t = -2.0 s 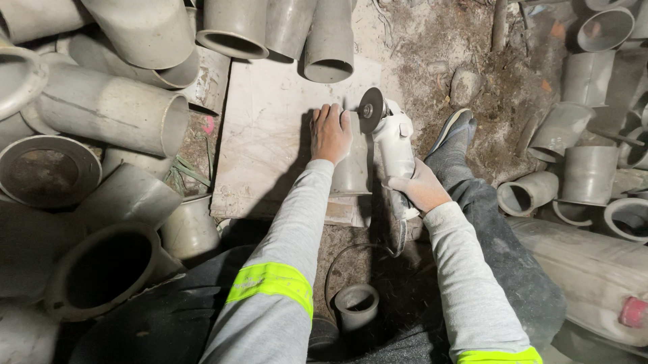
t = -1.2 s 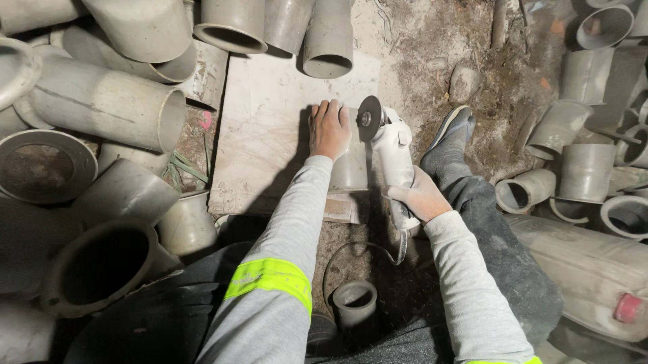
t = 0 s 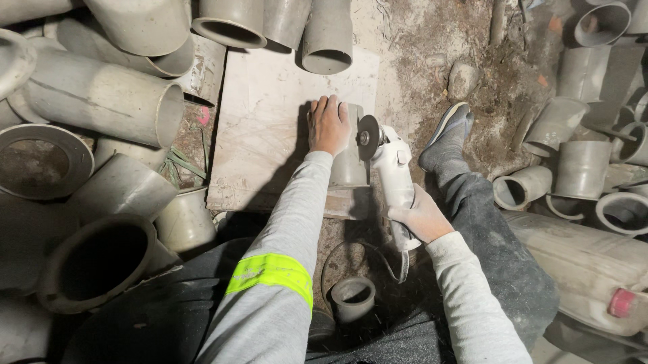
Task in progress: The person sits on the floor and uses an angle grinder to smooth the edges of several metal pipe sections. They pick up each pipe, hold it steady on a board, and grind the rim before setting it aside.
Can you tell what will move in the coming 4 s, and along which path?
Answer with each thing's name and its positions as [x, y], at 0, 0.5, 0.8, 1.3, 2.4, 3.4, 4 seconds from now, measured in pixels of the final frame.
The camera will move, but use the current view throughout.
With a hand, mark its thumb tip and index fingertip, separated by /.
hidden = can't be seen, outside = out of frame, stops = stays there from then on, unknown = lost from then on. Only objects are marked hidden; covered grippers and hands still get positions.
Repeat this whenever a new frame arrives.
white angle grinder: [392, 177] [388, 186] [388, 190] [388, 202] [429, 222] [414, 213] [432, 210]
short grey pipe section: [346, 148] [343, 146] [342, 145] [339, 145] [300, 90] hidden hidden
grey pipe section with dark streak: [106, 98] [106, 98] [106, 98] [106, 98] [106, 98] [105, 105] [317, 145]
left hand: [344, 104]/[337, 99] [341, 103]/[334, 99] [340, 103]/[333, 99] [337, 102]/[332, 99] [423, 70]/[408, 74] [162, 164]/[169, 152] [348, 113]/[343, 105]
right hand: [392, 212]/[396, 193] [388, 222]/[393, 199] [387, 227]/[391, 207] [386, 238]/[390, 217] [424, 254]/[427, 237] [411, 246]/[412, 227] [425, 246]/[423, 224]

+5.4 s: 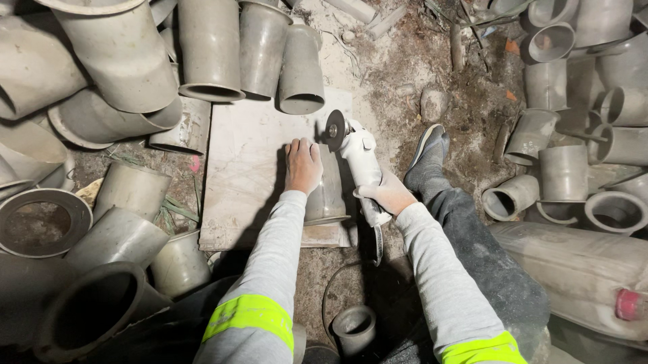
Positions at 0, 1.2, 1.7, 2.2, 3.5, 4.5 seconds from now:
white angle grinder: [362, 167] [364, 182] [365, 190] [366, 202] [366, 230] [416, 228]
grey pipe section with dark streak: [323, 184] [322, 186] [322, 185] [321, 185] [313, 183] [296, 194]
left hand: [316, 144]/[312, 145] [317, 144]/[312, 145] [316, 144]/[311, 145] [315, 144]/[310, 145] [310, 144]/[305, 144] [289, 152]/[281, 149]
right hand: [360, 192]/[361, 172] [361, 211]/[363, 184] [362, 221]/[364, 202] [362, 234]/[365, 212] [367, 263]/[370, 239] [411, 265]/[408, 247]

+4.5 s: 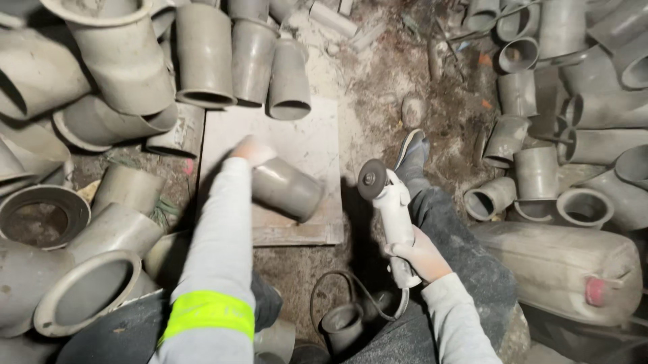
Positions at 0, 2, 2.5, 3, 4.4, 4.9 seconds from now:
white angle grinder: [395, 217] [374, 228] [390, 214] [345, 177] [343, 186] [345, 195]
smooth grey pipe section: [113, 238] hidden [308, 202] [309, 195] stops
right hand: [391, 250]/[389, 236] [369, 259]/[373, 239] [383, 246]/[385, 227] [343, 206]/[349, 188] [340, 214]/[343, 197] [343, 225]/[347, 209]

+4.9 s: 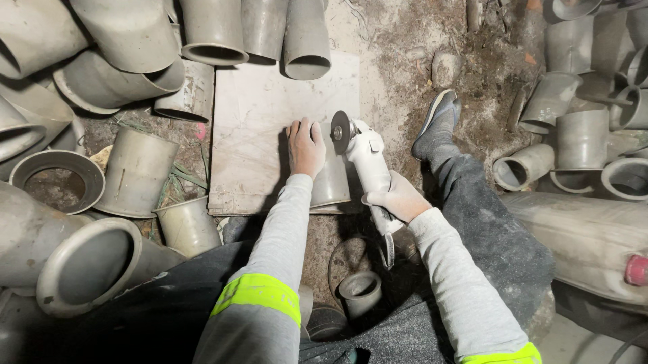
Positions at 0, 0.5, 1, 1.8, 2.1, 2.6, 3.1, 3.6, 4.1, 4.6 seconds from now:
white angle grinder: [370, 168] [370, 180] [374, 194] [375, 211] [377, 219] [395, 222] [418, 208] [415, 205] [403, 202] [411, 198]
smooth grey pipe section: [327, 167] [328, 167] [328, 166] [325, 165] [325, 167] [326, 168] [273, 86] hidden hidden hidden
large flared grey pipe: [129, 30] [129, 30] [129, 30] [129, 30] [129, 30] [129, 30] [129, 30] [129, 30] [129, 30] [166, 6]
left hand: [316, 125]/[312, 124] [315, 125]/[313, 126] [316, 125]/[314, 127] [316, 125]/[313, 126] [317, 126]/[314, 127] [324, 123]/[315, 123] [369, 47]/[356, 45] [286, 96]/[285, 75] [218, 56]/[213, 58] outside
right hand: [367, 201]/[371, 182] [368, 213]/[372, 191] [373, 226]/[377, 205] [377, 244]/[377, 221] [379, 252]/[381, 228] [396, 258]/[395, 236] [415, 235]/[412, 221] [413, 236]/[409, 212] [402, 231]/[399, 209] [409, 231]/[408, 213]

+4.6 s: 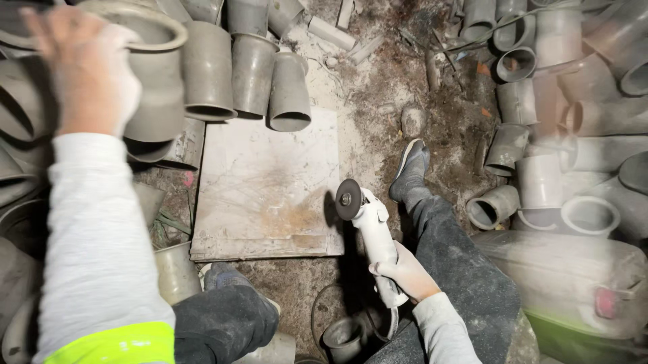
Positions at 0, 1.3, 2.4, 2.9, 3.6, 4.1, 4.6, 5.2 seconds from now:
white angle grinder: [376, 236] [387, 237] [373, 235] [366, 225] [329, 190] [330, 191] [330, 196] [332, 203]
dark grey flanged pipe section: [147, 150] [147, 150] [167, 128] [293, 220] [284, 213] stops
left hand: [117, 50]/[134, 50] [301, 114]/[293, 98] [178, 108]/[179, 118] [297, 177]/[294, 176] [282, 174]/[282, 178] stops
right hand: [375, 268]/[375, 251] [383, 266]/[383, 252] [372, 266]/[373, 248] [363, 257]/[366, 238] [327, 215]/[330, 196] [327, 216]/[330, 201] [328, 221]/[329, 204] [329, 231]/[336, 214]

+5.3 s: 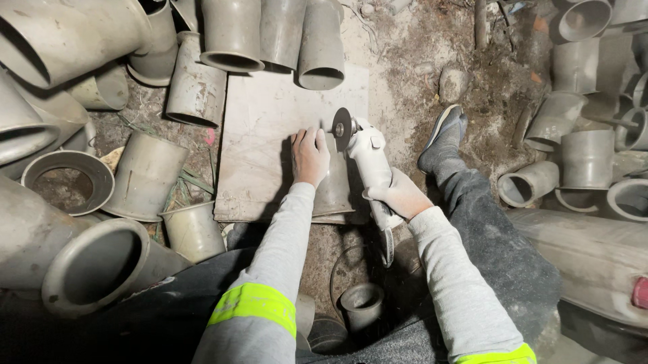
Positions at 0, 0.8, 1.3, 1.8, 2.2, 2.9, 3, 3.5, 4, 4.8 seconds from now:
white angle grinder: [371, 166] [373, 181] [377, 191] [379, 202] [381, 209] [383, 225] [383, 226] [388, 236] [435, 203] [412, 218]
dark grey flanged pipe section: [329, 175] [331, 176] [332, 176] [332, 176] [331, 175] [330, 175] [330, 175] [332, 174] [297, 181] hidden
left hand: [321, 131]/[319, 136] [321, 132]/[320, 137] [322, 132]/[320, 136] [323, 132]/[321, 137] [324, 132]/[321, 136] [324, 131]/[322, 135] [324, 130]/[322, 135] [326, 128]/[325, 133] [298, 140]/[291, 132] [222, 81]/[219, 80]
right hand: [367, 195]/[372, 178] [371, 211]/[375, 192] [378, 222]/[377, 199] [380, 232]/[383, 210] [382, 240]/[384, 219] [385, 258]/[386, 232] [385, 260]/[386, 233] [388, 271]/[389, 243] [428, 234]/[424, 222] [410, 247]/[408, 226]

